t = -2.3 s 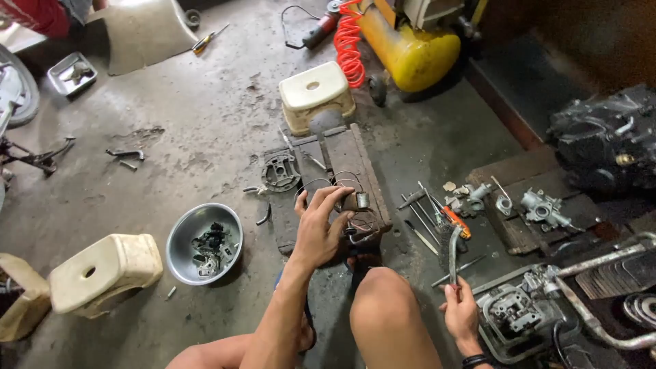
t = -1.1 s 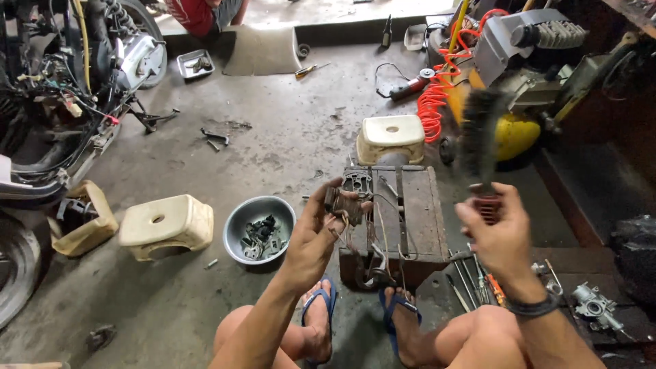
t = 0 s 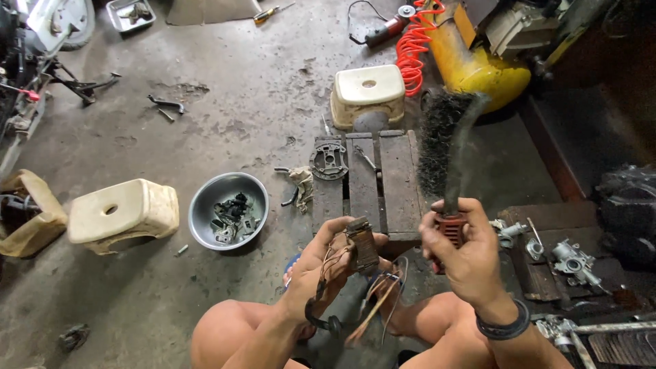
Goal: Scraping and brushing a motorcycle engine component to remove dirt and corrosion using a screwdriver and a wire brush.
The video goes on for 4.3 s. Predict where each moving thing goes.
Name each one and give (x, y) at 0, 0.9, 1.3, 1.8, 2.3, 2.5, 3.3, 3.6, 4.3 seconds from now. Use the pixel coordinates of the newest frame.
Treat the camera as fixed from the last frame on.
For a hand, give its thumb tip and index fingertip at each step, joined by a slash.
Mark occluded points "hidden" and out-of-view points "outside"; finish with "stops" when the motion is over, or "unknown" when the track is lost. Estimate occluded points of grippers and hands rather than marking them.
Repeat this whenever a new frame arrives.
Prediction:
wire brush with red handle: (453, 179) (399, 195) (415, 194) (448, 186) (441, 189) (441, 189) (445, 191) (439, 189) (445, 178)
brown stator coil with wires: (362, 246) (381, 278) (385, 271) (403, 247) (394, 255) (395, 252) (396, 251) (391, 248) (401, 223)
left hand: (348, 259)/(353, 224) (372, 260)/(382, 258) (354, 255)/(369, 245) (373, 278)/(387, 239) (379, 281)/(380, 243) (376, 280)/(375, 246) (376, 274)/(377, 239) (375, 271)/(375, 237) (389, 244)/(386, 212)
right hand: (425, 230)/(437, 211) (399, 251)/(402, 229) (408, 243)/(412, 227) (426, 227)/(435, 215) (418, 233)/(429, 221) (419, 232)/(431, 222) (424, 233)/(434, 223) (422, 229)/(429, 221) (425, 213)/(434, 205)

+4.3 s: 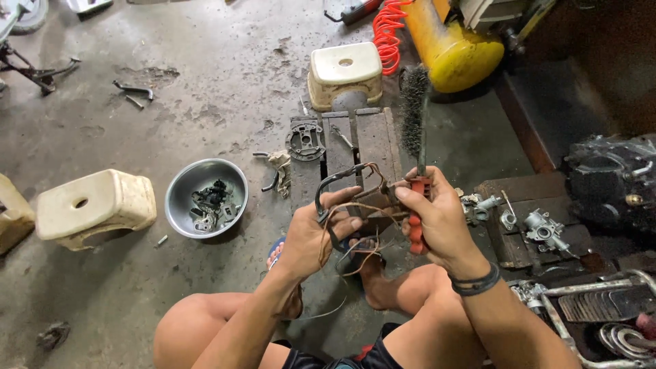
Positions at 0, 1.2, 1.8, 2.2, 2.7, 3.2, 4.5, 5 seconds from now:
wire brush with red handle: (419, 154) (441, 211) (413, 180) (426, 183) (436, 194) (442, 214) (424, 229) (431, 241)
brown stator coil with wires: (377, 200) (399, 203) (390, 201) (393, 205) (399, 205) stops
left hand: (365, 221)/(362, 189) (392, 218)/(393, 201) (361, 202)/(371, 182) (377, 217)/(388, 193) (369, 163)/(367, 155) (396, 212)/(405, 200) (397, 210)/(399, 207) (396, 209)/(400, 208)
right hand: (401, 189)/(409, 181) (436, 238)/(441, 231) (404, 203)/(412, 199) (407, 205)/(413, 204) (415, 210)/(420, 208) (428, 232)/(433, 230) (430, 245)/(429, 253) (441, 254)/(432, 260)

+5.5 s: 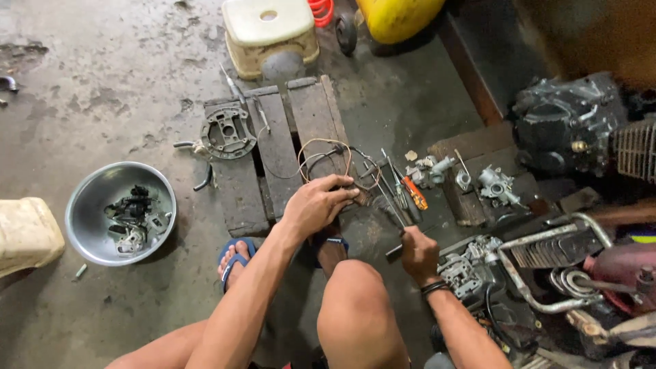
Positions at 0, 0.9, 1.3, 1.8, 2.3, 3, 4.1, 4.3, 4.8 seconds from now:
wire brush with red handle: (397, 217) (399, 219) (400, 217) (397, 217) (399, 208) (399, 211) (392, 201) (390, 213) (403, 221)
right hand: (410, 234)/(402, 240) (411, 232)/(405, 241) (408, 236)/(402, 240) (409, 229)/(400, 234) (398, 219)/(396, 228) (405, 226)/(402, 235) (399, 206)/(392, 208) (402, 224)/(396, 224) (409, 234)/(406, 240)

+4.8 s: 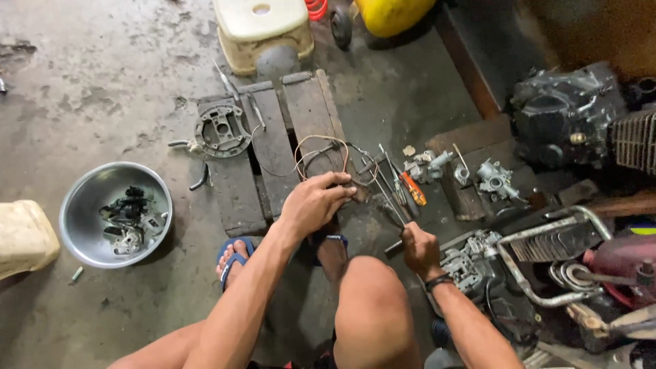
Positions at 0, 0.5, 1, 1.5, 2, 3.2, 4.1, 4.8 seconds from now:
wire brush with red handle: (401, 218) (401, 213) (396, 206) (391, 194) (420, 242) (389, 219) (385, 226) (385, 201)
right hand: (407, 231)/(404, 238) (411, 227)/(413, 237) (398, 219)/(403, 221) (396, 209)/(399, 214) (423, 253)/(423, 256) (402, 234)/(400, 250) (393, 238)/(395, 251) (396, 207)/(389, 222)

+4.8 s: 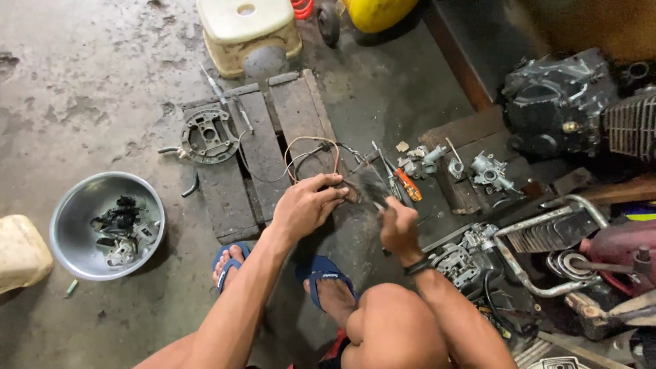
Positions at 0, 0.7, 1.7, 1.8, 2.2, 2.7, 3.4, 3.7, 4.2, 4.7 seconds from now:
wire brush with red handle: (378, 199) (389, 218) (403, 233) (405, 235) (397, 240) (408, 228) (506, 185) (471, 169) (493, 175) (508, 193)
brown stator coil with wires: (345, 192) (347, 192) (346, 191) (347, 192) (347, 193) (354, 190) (346, 193) (347, 200) (382, 230) (383, 236)
left hand: (339, 200)/(342, 198) (340, 198)/(344, 197) (340, 196)/(347, 191) (342, 198)/(347, 190) (344, 189)/(346, 181) (374, 207)/(356, 173) (325, 202)/(355, 184) (333, 212)/(350, 185) (384, 268)/(392, 228) (376, 269)/(386, 240)
right hand: (390, 205)/(384, 221) (400, 232)/(402, 246) (411, 246)/(414, 270) (412, 248)/(405, 272) (403, 254)/(406, 273) (413, 245)/(404, 265) (410, 238)/(423, 238) (397, 231)/(408, 235) (401, 237)/(418, 235) (405, 250)/(425, 248)

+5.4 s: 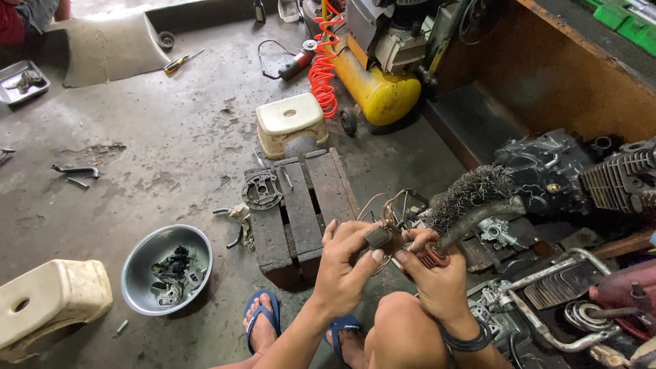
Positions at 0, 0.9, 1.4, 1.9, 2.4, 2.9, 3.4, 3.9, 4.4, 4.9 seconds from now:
wire brush with red handle: (466, 211) (459, 213) (462, 218) (463, 219) (470, 223) (474, 231) (466, 225) (468, 222) (469, 223) (476, 201)
left hand: (379, 252)/(388, 232) (368, 240)/(373, 250) (363, 238)/(373, 250) (357, 231)/(356, 255) (355, 236)/(377, 250) (349, 235)/(381, 244) (394, 262)/(391, 238) (394, 260)/(383, 247) (344, 233)/(379, 243) (352, 231)/(348, 219)

